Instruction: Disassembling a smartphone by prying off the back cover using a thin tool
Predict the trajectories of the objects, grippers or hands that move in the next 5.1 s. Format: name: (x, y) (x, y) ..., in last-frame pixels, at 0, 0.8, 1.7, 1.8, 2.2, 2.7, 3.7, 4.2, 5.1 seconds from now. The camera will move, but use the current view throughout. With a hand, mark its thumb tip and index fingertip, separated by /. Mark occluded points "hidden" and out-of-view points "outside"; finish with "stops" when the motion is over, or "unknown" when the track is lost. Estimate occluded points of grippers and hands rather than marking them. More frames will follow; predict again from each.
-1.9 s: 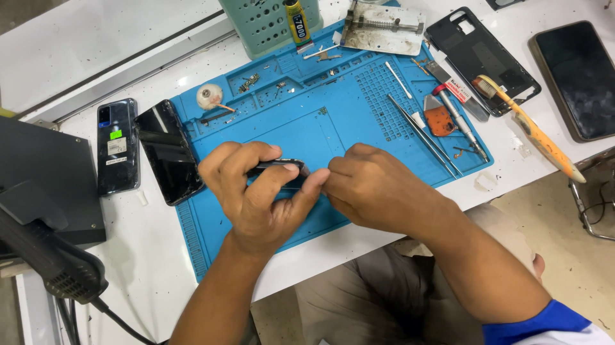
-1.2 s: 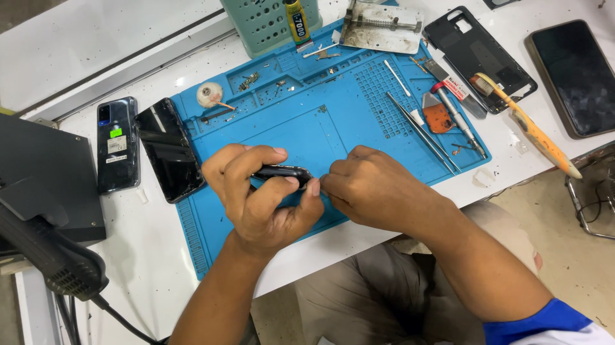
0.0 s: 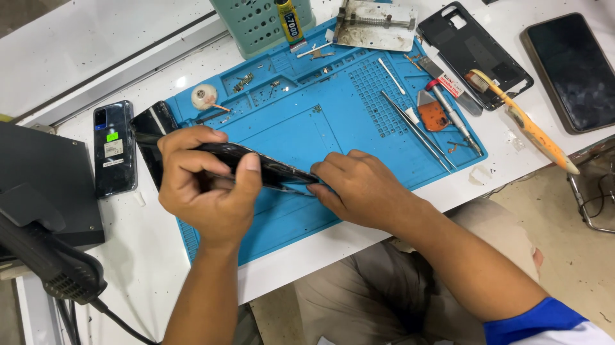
black smartphone body with exposed battery: (234, 158) (305, 127) (331, 160) (334, 159) (327, 158) (320, 153) (314, 154) (310, 154) (303, 147)
dark blue Oppo back cover with green sticker: (248, 176) (289, 175) (332, 188) (335, 186) (339, 183) (330, 168) (322, 171) (315, 171) (304, 167)
thin translucent plastic pick: hidden hidden hidden hidden hidden (371, 140) (370, 140) (362, 153) hidden
left hand: (249, 152)/(224, 170) (254, 165)/(245, 120) (345, 199)/(312, 141) (355, 217)/(319, 149) (337, 191)/(329, 172) (312, 159)/(310, 165) (310, 172)/(303, 169) (312, 182)/(300, 173) (307, 177)/(297, 168)
right hand: (311, 188)/(314, 174) (364, 150)/(361, 157) (375, 161)/(370, 167) (374, 160)/(365, 161) (368, 166)/(356, 154) (371, 147)/(363, 125) (378, 136)/(362, 125) (367, 157)/(361, 162) (340, 167)/(348, 176)

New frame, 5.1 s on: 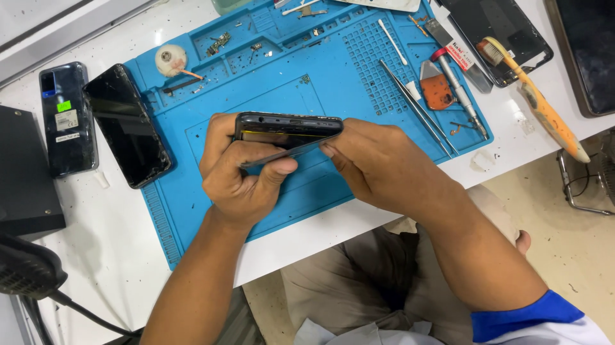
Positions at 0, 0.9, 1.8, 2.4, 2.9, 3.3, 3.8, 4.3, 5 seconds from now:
black smartphone body with exposed battery: (286, 127) (262, 110) (256, 103) (258, 97) (269, 97) (242, 93) (264, 118) (293, 140) (290, 143)
dark blue Oppo back cover with green sticker: (286, 151) (246, 141) (238, 147) (253, 160) (282, 155) (416, 40) outside (403, 14) (384, 27)
thin translucent plastic pick: hidden hidden hidden (346, 123) (480, 74) (613, 26) (537, 22) (536, 28) (495, 83)
left hand: (290, 164)/(279, 151) (261, 139)/(264, 141) (250, 145)/(253, 154) (273, 163)/(267, 153) (288, 176)/(277, 139) (261, 120)/(242, 116) (307, 145)/(244, 140) (318, 162)/(269, 149) (318, 168)/(262, 141)
right hand: (330, 152)/(339, 162) (312, 155)/(322, 171) (311, 158)/(306, 161) (350, 140)/(339, 140) (343, 157)/(387, 173) (513, 43)/(551, 63) (465, 37)/(496, 51) (465, 35)/(494, 50) (492, 53)/(505, 63)

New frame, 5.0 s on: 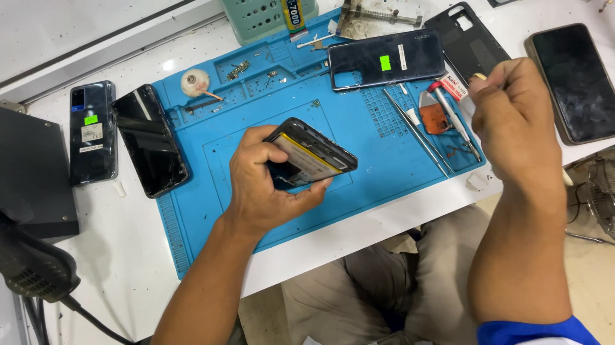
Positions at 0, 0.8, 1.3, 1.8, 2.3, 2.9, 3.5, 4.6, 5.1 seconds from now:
black smartphone body with exposed battery: (304, 155) (319, 160) (325, 171) (337, 147) (280, 140) (269, 141) (288, 123) (279, 124) (265, 138)
thin translucent plastic pick: (484, 110) (455, 150) stops
left hand: (327, 179)/(279, 152) (328, 169)/(297, 129) (330, 170)/(348, 153) (344, 167)/(320, 116) (237, 144)/(301, 107) (207, 142)/(292, 107) (226, 142)/(281, 96) (288, 143)/(277, 107) (254, 142)/(278, 104)
right hand: (481, 84)/(492, 92) (460, 149)/(458, 127) (357, 191)/(348, 165) (372, 155)/(369, 150) (313, 200)/(311, 168) (295, 203)/(305, 163) (320, 189)/(303, 134) (322, 179)/(309, 133) (295, 217)/(309, 142)

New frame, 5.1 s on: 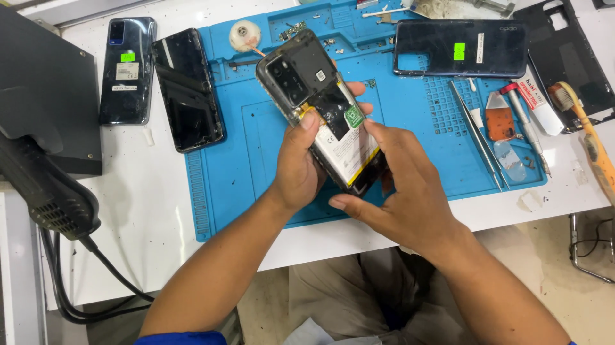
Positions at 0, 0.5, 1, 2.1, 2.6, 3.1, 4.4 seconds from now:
black smartphone body with exposed battery: (322, 112) (316, 112) (335, 126) (348, 138) (357, 149) (353, 144) (361, 150)
left hand: (312, 114)/(341, 76) (268, 97)/(342, 68) (292, 96)/(371, 90) (314, 105)/(383, 110) (332, 116)/(390, 121) (336, 130)/(385, 115) (364, 142)/(396, 128)
right hand: (334, 203)/(365, 126) (330, 213)/(354, 135) (371, 165)/(375, 150) (385, 154)/(390, 142) (391, 154)/(392, 140) (399, 157)/(397, 139) (402, 180)/(398, 167)

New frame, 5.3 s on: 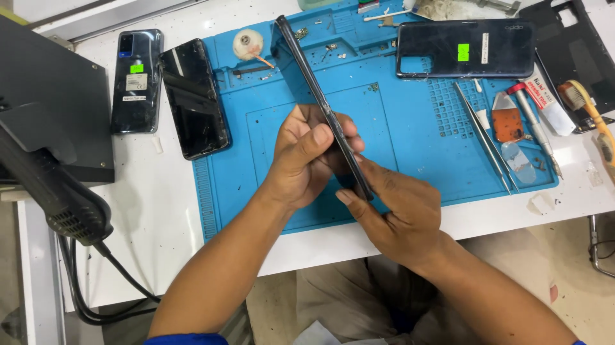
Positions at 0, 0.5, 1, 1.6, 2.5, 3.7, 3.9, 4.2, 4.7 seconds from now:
black smartphone body with exposed battery: (319, 107) (324, 97) (330, 96) (328, 98) (329, 105) (325, 99) (324, 99) (325, 101) (328, 103)
dark blue Oppo back cover with green sticker: (465, 49) (465, 49) (465, 49) (465, 49) (465, 49) (465, 49) (475, 37) (481, 33) (481, 25)
orange-handled thin pry blade: (506, 119) (506, 119) (503, 116) (500, 115) (520, 95) (424, 88) (432, 85) (459, 52) (503, 29)
left hand: (327, 130)/(326, 118) (327, 109)/(345, 101) (347, 127)/(340, 106) (345, 128)/(337, 102) (343, 128)/(338, 109) (338, 120)/(338, 99) (338, 119)/(336, 99) (339, 121)/(336, 99) (342, 123)/(338, 104)
right hand: (344, 194)/(359, 161) (349, 192)/(365, 198) (533, 77)/(519, 77) (507, 125)/(505, 120) (539, 114)/(537, 139) (438, 93)/(438, 90) (446, 91)/(440, 98) (468, 66)/(451, 69) (496, 47)/(490, 51)

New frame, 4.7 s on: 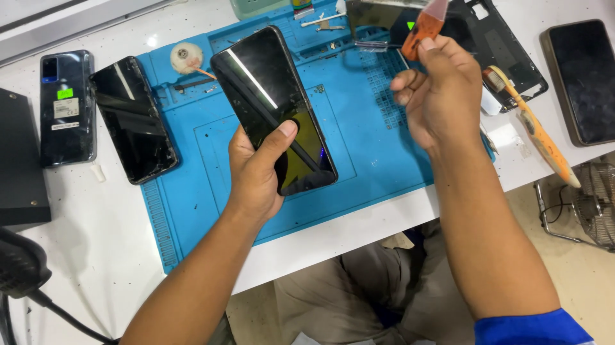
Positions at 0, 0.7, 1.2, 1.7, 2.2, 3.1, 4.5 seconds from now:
orange-handled thin pry blade: (426, 27) (356, 155) (359, 179) (356, 182) (355, 182) (346, 182) hidden
left hand: (291, 128)/(286, 110) (300, 136)/(289, 116) (300, 140)/(289, 119) (304, 140)/(288, 119) (305, 141)/(292, 117) (309, 142)/(293, 117) (302, 138)/(296, 135)
right hand: (422, 43)/(418, 47) (360, 172)/(360, 168) (358, 182)/(355, 192) (351, 186)/(334, 175) (349, 185)/(333, 176) (353, 184)/(331, 153) (355, 168)/(349, 150)

